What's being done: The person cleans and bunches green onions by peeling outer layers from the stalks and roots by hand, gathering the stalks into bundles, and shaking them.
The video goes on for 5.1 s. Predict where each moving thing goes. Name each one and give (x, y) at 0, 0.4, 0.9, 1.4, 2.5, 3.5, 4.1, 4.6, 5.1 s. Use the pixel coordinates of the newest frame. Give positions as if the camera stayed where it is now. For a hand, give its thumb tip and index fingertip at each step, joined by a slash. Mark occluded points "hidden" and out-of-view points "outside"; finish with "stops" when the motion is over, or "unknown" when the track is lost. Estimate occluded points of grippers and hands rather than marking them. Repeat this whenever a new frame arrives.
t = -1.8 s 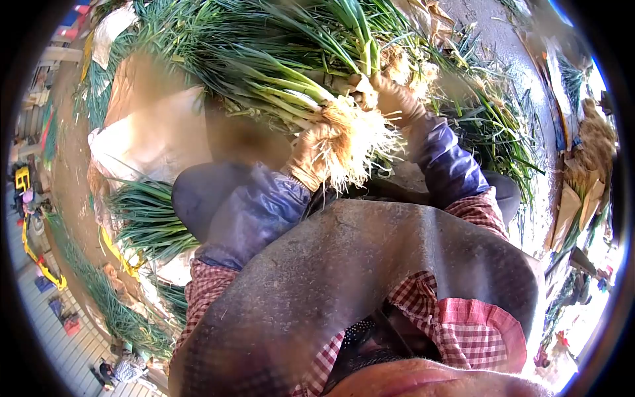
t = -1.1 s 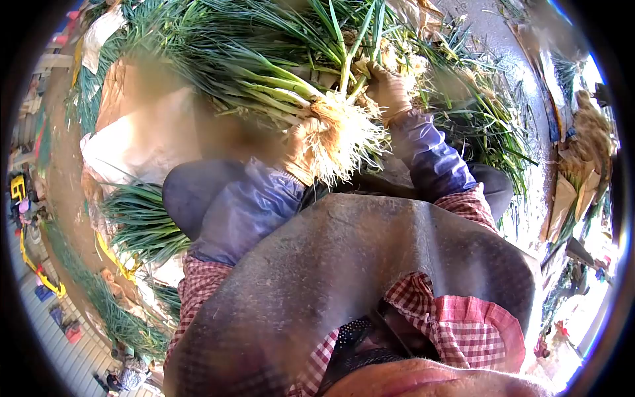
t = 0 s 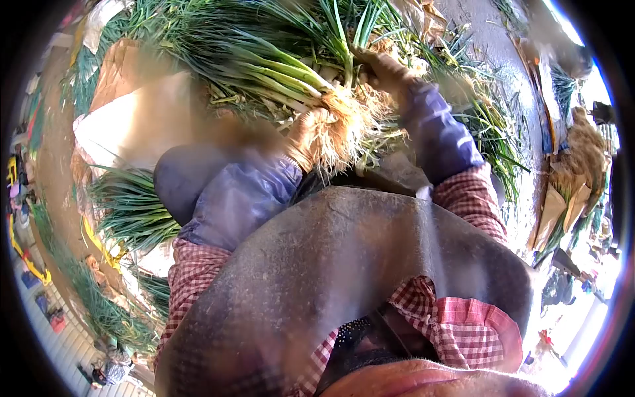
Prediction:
bunch of green onions with roots: (290, 81) (282, 84) (278, 83) (277, 86) (264, 90) (268, 88) (252, 77) (235, 67) (240, 87)
left hand: (325, 110)/(342, 100) (318, 108)/(337, 99) (309, 104)/(331, 89) (317, 110)/(334, 102) (294, 114)/(320, 93) (291, 110)/(314, 101) (249, 115)/(272, 99) (272, 123)/(296, 105) (295, 126)/(317, 105)
right hand: (352, 64)/(352, 65) (353, 87)/(350, 88) (375, 163)/(364, 160) (341, 89)/(337, 86) (336, 72)/(320, 57) (351, 140)/(352, 131) (342, 112)/(353, 111) (419, 33)/(417, 28) (341, 78)/(333, 84)

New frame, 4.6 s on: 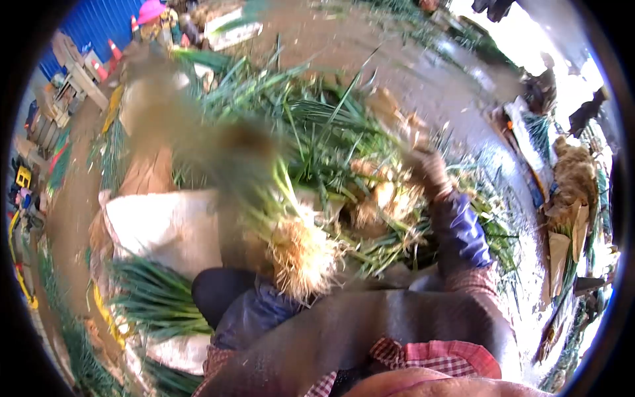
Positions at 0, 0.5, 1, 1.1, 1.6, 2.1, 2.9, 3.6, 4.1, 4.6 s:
bunch of green onions with roots: (273, 203) (276, 219) (299, 218) (296, 218) (298, 218) (287, 214) (292, 215) (257, 219) (269, 218) (265, 216)
left hand: (301, 248)/(317, 234) (318, 251)/(332, 234) (325, 246)/(335, 234) (324, 246)/(336, 237) (328, 250)/(343, 240) (323, 239)/(336, 230) (323, 243)/(337, 236) (282, 248)/(301, 238) (279, 249)/(300, 239) (276, 248)/(297, 237)
right hand: (403, 161)/(401, 157) (349, 210)/(343, 215) (347, 222)/(336, 214) (346, 219)/(336, 209) (364, 180)/(361, 179) (371, 204)/(362, 201) (342, 227)/(334, 222) (363, 261)/(352, 242) (320, 249)/(312, 255) (348, 195)/(337, 204)

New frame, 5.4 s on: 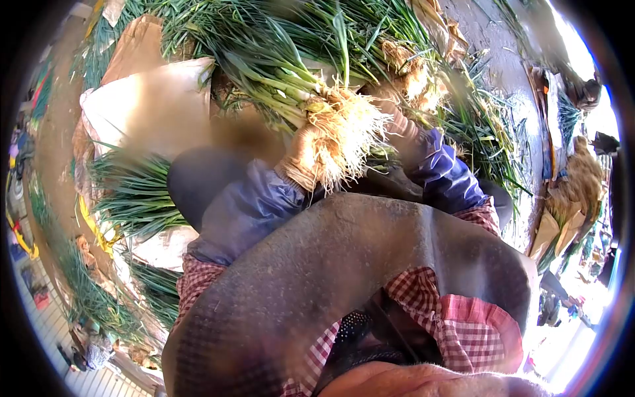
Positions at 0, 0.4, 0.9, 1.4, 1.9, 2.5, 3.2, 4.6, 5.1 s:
bunch of green onions with roots: (290, 89) (283, 84) (243, 83) (300, 76) (308, 80) (315, 89) (317, 91) (310, 90) (307, 88)
left hand: (328, 121)/(348, 111) (300, 113)/(330, 104) (305, 122)/(336, 118) (318, 118)/(350, 116) (334, 117)/(361, 116) (344, 114)/(366, 114) (351, 122)/(368, 121) (349, 115)/(369, 104) (370, 134)/(374, 102)
right hand: (358, 115)/(349, 113) (352, 122)/(349, 100) (377, 158)/(379, 151) (391, 94)/(392, 88) (379, 70)/(384, 74) (381, 103)/(369, 100) (356, 72)/(351, 64) (389, 77)/(374, 68) (380, 108)/(373, 102)

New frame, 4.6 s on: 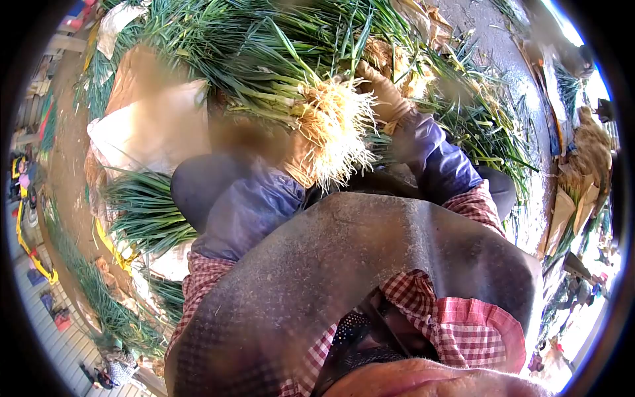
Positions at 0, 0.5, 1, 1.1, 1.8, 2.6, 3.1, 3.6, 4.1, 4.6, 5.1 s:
bunch of green onions with roots: (280, 97) (275, 96) (281, 100) (281, 107) (279, 103) (281, 109) (276, 104) (306, 115) (305, 97) (322, 112) (307, 119)
left hand: (321, 115)/(338, 101) (341, 129)/(339, 97) (338, 123)/(342, 99) (348, 131)/(345, 104) (311, 115)/(339, 106) (331, 117)/(353, 108) (329, 126)/(334, 110) (361, 144)/(369, 134) (355, 133)/(372, 134) (292, 99)/(335, 93) (276, 94)/(308, 71)
right hand: (359, 72)/(345, 66) (356, 103)/(349, 99) (363, 103)/(353, 97) (370, 106)/(360, 99) (369, 141)/(370, 137) (373, 119)/(365, 109) (400, 124)/(398, 120) (357, 156)/(350, 137) (374, 120)/(368, 114) (412, 163)/(407, 131) (415, 218)/(400, 141)

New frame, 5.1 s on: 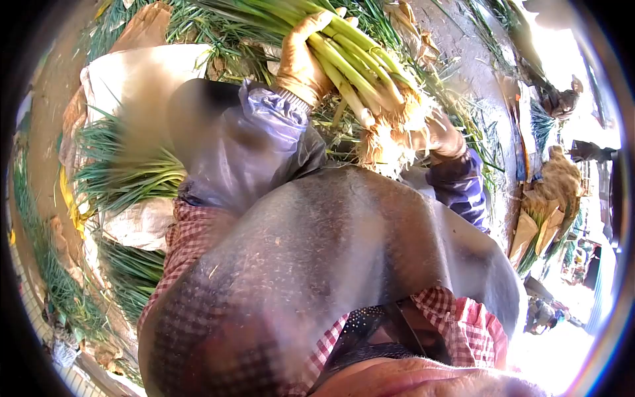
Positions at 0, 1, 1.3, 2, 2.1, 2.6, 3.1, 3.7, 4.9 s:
bunch of green onions with roots: (332, 42) outside outside (287, 19) (296, 19) (300, 17) (289, 18) (260, 14) (355, 25)
left hand: (321, 13)/(342, 13) outside outside (322, 6)/(325, 6) (329, 14)/(334, 12) (316, 5)/(320, 2) (318, 7)/(321, 7) outside/(281, 0) (369, 35)/(390, 37)
right hand: (406, 139)/(394, 83) (395, 133)/(384, 111) (377, 45)/(332, 53) (368, 65)/(351, 52) (355, 64)/(339, 46) (390, 73)/(386, 68) (396, 93)/(399, 69) (426, 137)/(410, 126) (389, 77)/(380, 48)

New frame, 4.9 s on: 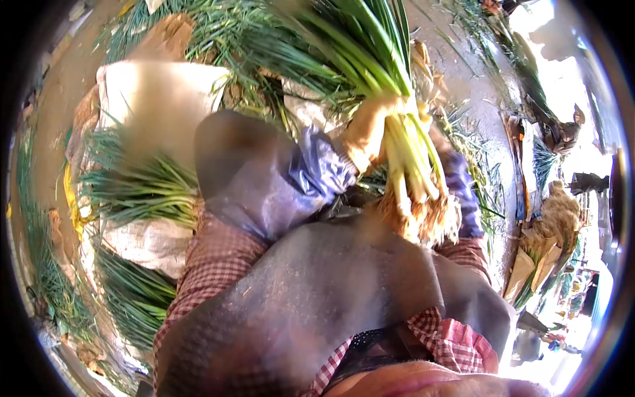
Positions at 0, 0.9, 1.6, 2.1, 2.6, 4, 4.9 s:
bunch of green onions with roots: (385, 84) (322, 68) (313, 61) (328, 101) (343, 97) (255, 146) (254, 169)
left hand: (398, 99)/(416, 99) (347, 68)/(348, 69) (332, 57)/(335, 53) (310, 66)/(347, 56) (345, 80)/(368, 82) (201, 211)/(213, 192) (217, 216)/(229, 195)
right hand: (406, 131)/(401, 102) (409, 148)/(405, 118) (393, 175)/(394, 158) (413, 168)/(409, 152) (354, 179)/(345, 165) (494, 160)/(493, 152) (341, 154)/(337, 142)

